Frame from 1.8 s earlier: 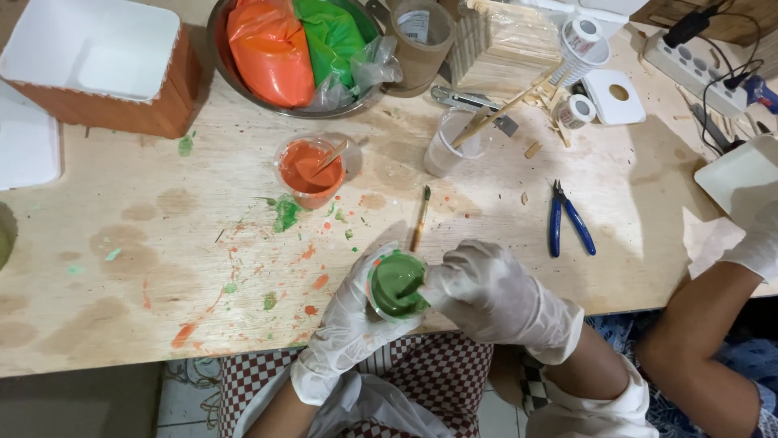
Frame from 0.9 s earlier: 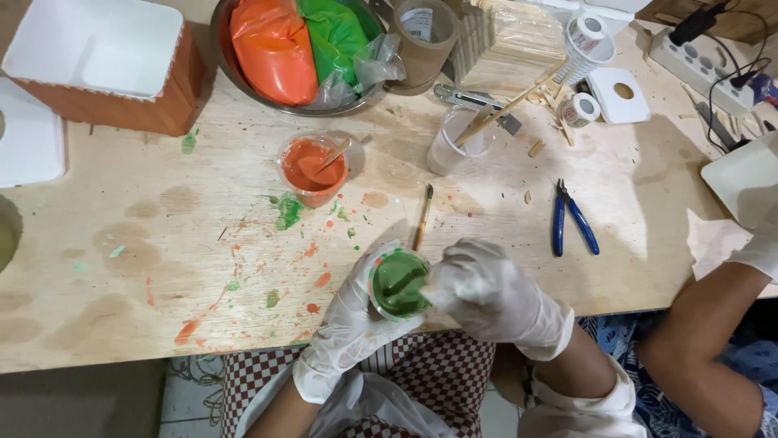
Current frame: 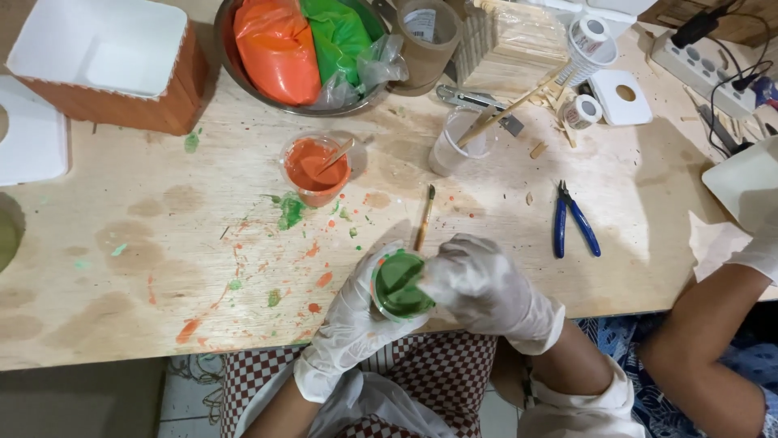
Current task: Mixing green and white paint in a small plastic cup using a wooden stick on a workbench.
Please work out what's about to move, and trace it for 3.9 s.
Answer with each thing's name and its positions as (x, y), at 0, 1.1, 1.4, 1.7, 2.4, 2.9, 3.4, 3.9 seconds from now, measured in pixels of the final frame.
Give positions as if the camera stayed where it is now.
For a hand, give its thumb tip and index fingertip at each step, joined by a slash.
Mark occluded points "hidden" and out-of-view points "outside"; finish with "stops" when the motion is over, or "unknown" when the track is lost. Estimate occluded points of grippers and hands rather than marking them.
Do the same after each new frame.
green-coated wooden stirring stick: (422, 282) (417, 288) (426, 267) (422, 268) (419, 276) (418, 285) (422, 275) (419, 274)
left hand: (408, 280)/(397, 246) (390, 256)/(403, 247) (398, 271)/(405, 251) (413, 291)/(402, 248) (413, 294)/(399, 238) (398, 259)/(423, 257) (381, 251)/(403, 258) (390, 252)/(408, 260)
right hand: (440, 264)/(429, 271) (444, 280)/(429, 275) (444, 272)/(452, 273) (434, 265)/(440, 261) (426, 259)/(438, 272) (440, 271)/(440, 281) (434, 275)/(427, 276) (415, 257)/(418, 271)

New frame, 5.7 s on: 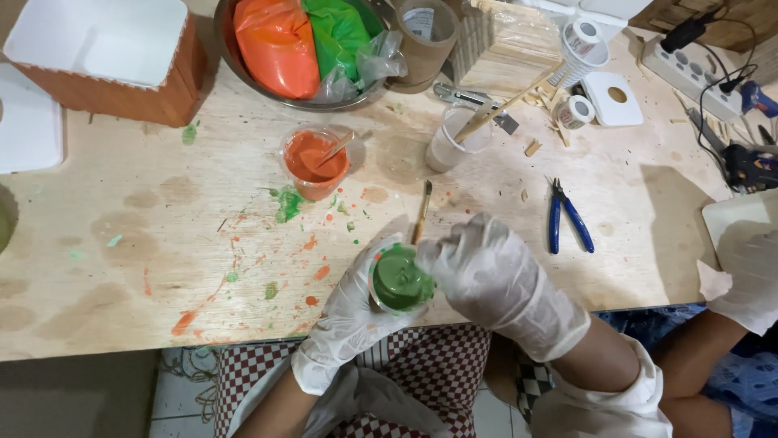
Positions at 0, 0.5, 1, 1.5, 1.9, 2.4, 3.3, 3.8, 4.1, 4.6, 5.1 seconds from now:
green-coated wooden stirring stick: (413, 262) (413, 263) (414, 264) (411, 263) (391, 274) (395, 277) (422, 261) (421, 270) (415, 256) (410, 254) (420, 260)
left hand: (422, 291)/(416, 250) (410, 288)/(402, 238) (387, 242)/(414, 249) (399, 246)/(417, 257) (396, 247)/(419, 258) (417, 296)/(419, 248) (391, 239)/(408, 253) (386, 245)/(413, 251) (400, 257)/(416, 246) (395, 247)/(415, 248) (396, 247)/(409, 251)
right hand: (420, 256)/(433, 260) (423, 255)/(431, 256) (402, 269)/(415, 264) (415, 253)/(424, 250) (411, 251)/(425, 241) (442, 306)/(461, 263) (416, 301)/(412, 288) (413, 302)/(403, 297) (419, 256)/(424, 260) (422, 253)/(430, 272) (440, 261)/(433, 282)

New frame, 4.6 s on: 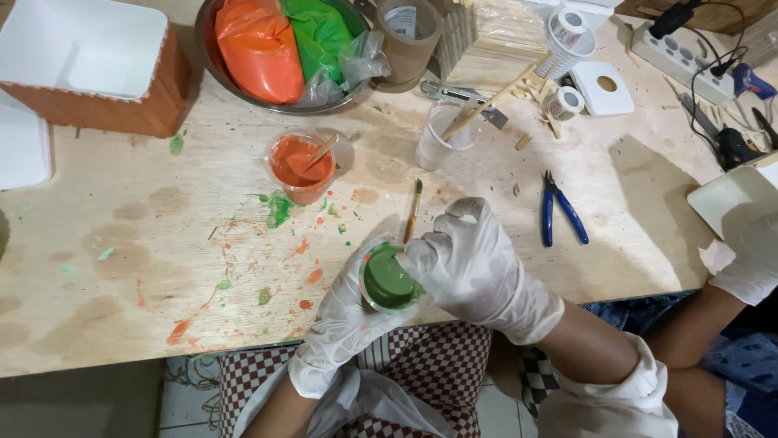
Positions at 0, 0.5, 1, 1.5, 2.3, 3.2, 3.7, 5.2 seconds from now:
green-coated wooden stirring stick: (400, 251) (409, 257) (398, 262) (439, 257) (426, 294) (473, 302) (455, 263) (478, 293)
left hand: (387, 244)/(408, 245) (386, 244)/(400, 248) (392, 260)/(407, 248) (369, 248)/(386, 250) (416, 301)/(382, 227) (415, 301)/(387, 241) (418, 301)/(389, 247) (420, 306)/(391, 239)
right hand: (412, 249)/(420, 268) (429, 257)/(422, 278) (414, 261)/(416, 282) (471, 248)/(470, 257) (458, 303)/(441, 309) (511, 300)/(511, 304) (485, 248)/(482, 259) (529, 300)/(512, 307)

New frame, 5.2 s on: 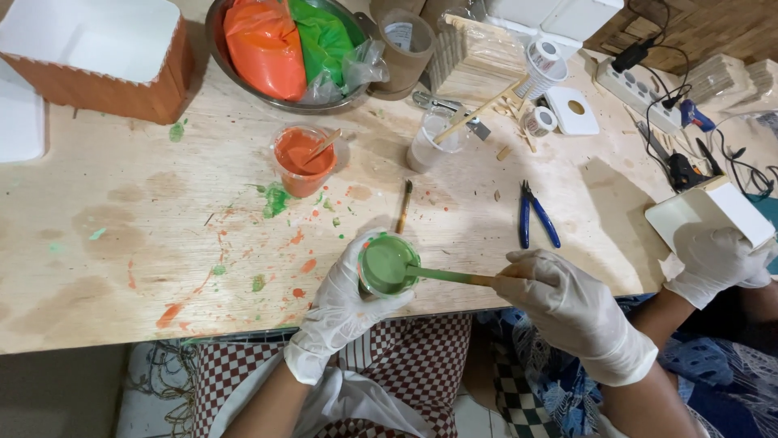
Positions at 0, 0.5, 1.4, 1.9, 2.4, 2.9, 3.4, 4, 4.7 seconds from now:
green-coated wooden stirring stick: (468, 279) (429, 264) (448, 256) (479, 251) (532, 269) (443, 288) (468, 295) (430, 259) (468, 266)
left hand: (413, 292)/(388, 228) (417, 299)/(392, 234) (403, 272)/(395, 227) (408, 295)/(382, 229) (408, 290)/(382, 229) (410, 289)/(383, 232) (411, 290)/(385, 226) (412, 300)/(390, 236) (410, 287)/(387, 227)
right hand: (514, 284)/(499, 290) (460, 265)/(456, 277) (482, 240)/(480, 243) (540, 255)/(546, 247) (568, 300)/(579, 303) (475, 297)/(463, 293) (511, 305)/(504, 305) (455, 251)/(451, 254) (496, 258)/(499, 271)

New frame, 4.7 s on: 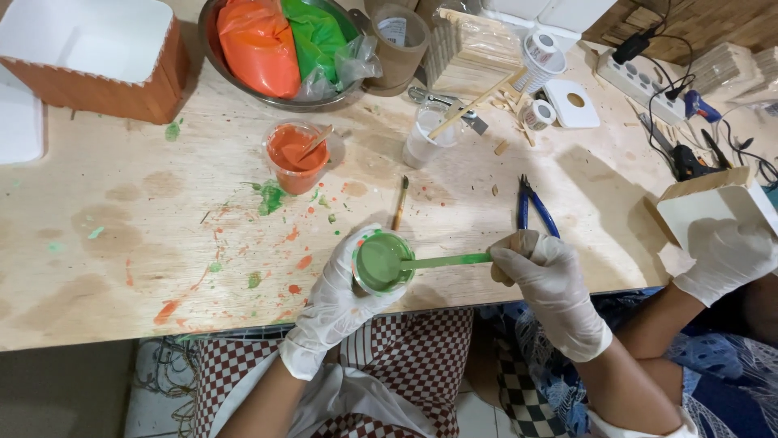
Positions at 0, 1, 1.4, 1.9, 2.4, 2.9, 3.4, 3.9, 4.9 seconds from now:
plastic cup of green paint: (383, 264) (385, 275) (381, 260) (389, 265) (383, 267) (391, 339) (382, 416) (382, 431) (376, 427)
green-coated wooden stirring stick: (462, 259) (435, 266) (417, 255) (419, 264) (403, 251) (419, 357) (405, 413) (390, 415) outside
left hand: (403, 281)/(380, 222) (405, 296)/(385, 235) (400, 295)/(372, 225) (420, 287)/(387, 227) (414, 285)/(378, 228) (419, 366)/(377, 297) (418, 432)/(367, 381) outside/(378, 392) outside/(383, 387)
right hand: (490, 251)/(492, 264) (459, 282)/(455, 274) (439, 255)/(427, 251) (429, 267)/(410, 272) (444, 242)/(425, 237) (436, 366)/(432, 362) (448, 418)/(457, 432) outside outside

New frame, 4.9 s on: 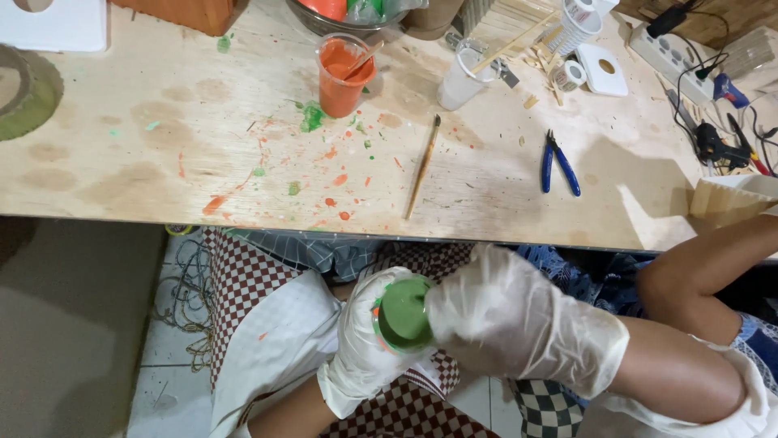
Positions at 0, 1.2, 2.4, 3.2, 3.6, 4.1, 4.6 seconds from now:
green-coated wooden stirring stick: (423, 299) (420, 305) (415, 323) (413, 315) (413, 333) (411, 324) (418, 319)
right hand: (435, 311)/(446, 320) (440, 393)/(446, 336) (420, 349)/(436, 333) (431, 330)/(436, 336) (423, 349)/(447, 349) (430, 320)/(447, 338) (437, 316)/(459, 336)

